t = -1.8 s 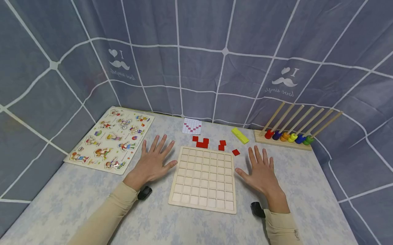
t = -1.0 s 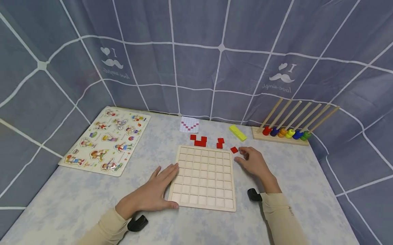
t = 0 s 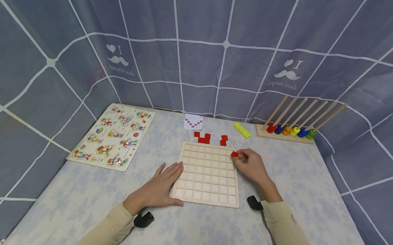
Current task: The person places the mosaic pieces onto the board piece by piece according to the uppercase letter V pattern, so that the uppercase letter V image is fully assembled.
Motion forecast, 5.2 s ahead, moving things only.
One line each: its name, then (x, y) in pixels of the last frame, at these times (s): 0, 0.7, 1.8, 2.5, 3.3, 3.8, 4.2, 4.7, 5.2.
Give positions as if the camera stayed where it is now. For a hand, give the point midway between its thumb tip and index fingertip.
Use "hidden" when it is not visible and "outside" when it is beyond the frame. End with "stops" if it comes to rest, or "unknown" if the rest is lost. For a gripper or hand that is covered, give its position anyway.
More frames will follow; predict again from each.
red square mosaic tile: (235, 154) (208, 182) (207, 188) stops
red square mosaic tile: (225, 137) (225, 137) (225, 137) (225, 137) (225, 137) (225, 138) (230, 140) (230, 153) (219, 160)
right hand: (234, 156) (207, 185) (206, 191) (209, 183) (225, 137) (225, 140) (230, 141) (230, 155) (217, 163)

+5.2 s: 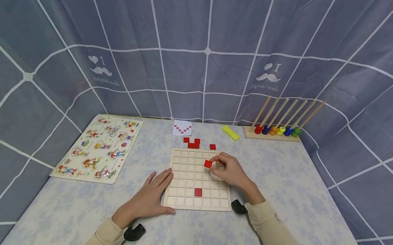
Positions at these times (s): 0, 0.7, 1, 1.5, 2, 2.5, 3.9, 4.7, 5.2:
red square mosaic tile: (208, 164) (192, 180) (190, 183) stops
right hand: (207, 167) (193, 183) (192, 186) (191, 187) (191, 186) (191, 186) (192, 178) (212, 146) (212, 146)

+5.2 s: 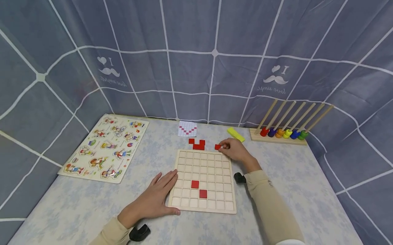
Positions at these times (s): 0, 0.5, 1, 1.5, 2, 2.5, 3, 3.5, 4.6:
red square mosaic tile: (217, 147) (215, 147) (201, 162) (190, 172) (186, 175) stops
right hand: (217, 148) (215, 150) (202, 165) (191, 174) (186, 177) (186, 178) (186, 177) (220, 154) (203, 144)

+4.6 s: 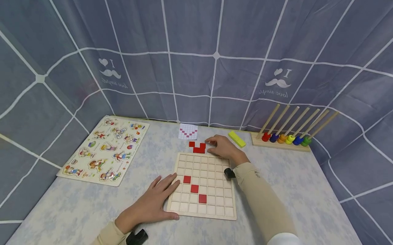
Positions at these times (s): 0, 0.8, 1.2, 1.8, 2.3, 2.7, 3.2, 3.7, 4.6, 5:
red square mosaic tile: (203, 145) (203, 144) (199, 150) (181, 171) stops
red square mosaic tile: (202, 150) (202, 150) (202, 150) (202, 150) (202, 150) (202, 150) (202, 150) (202, 150) (212, 158) (212, 179)
right hand: (204, 147) (203, 146) (197, 153) (183, 173) (181, 173) (180, 173) (190, 156) (200, 150) (211, 160) (213, 182)

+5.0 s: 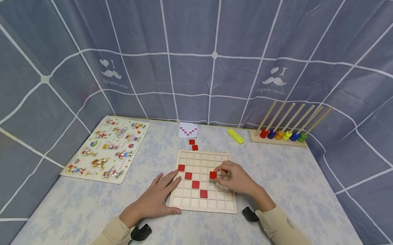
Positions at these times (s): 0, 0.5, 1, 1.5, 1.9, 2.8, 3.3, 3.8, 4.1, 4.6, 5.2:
red square mosaic tile: (213, 175) (213, 187) stops
red square mosaic tile: (195, 148) (195, 148) (195, 148) (195, 148) (195, 148) (195, 148) (195, 148) (194, 147) (196, 147) (202, 144) (221, 168)
right hand: (213, 178) (213, 189) (212, 190) (213, 190) (212, 189) (207, 178) (196, 147) (194, 148) (196, 148) (202, 146) (221, 170)

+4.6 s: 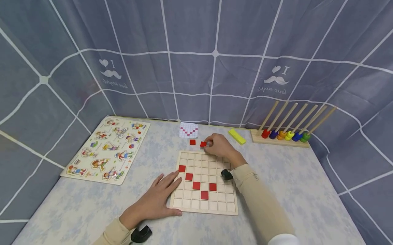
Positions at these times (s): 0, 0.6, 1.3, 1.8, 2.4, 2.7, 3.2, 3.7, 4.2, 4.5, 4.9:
red square mosaic tile: (203, 144) (222, 169) (219, 176) (221, 171) (220, 177) stops
right hand: (203, 147) (222, 171) (220, 178) (221, 174) (222, 180) stops

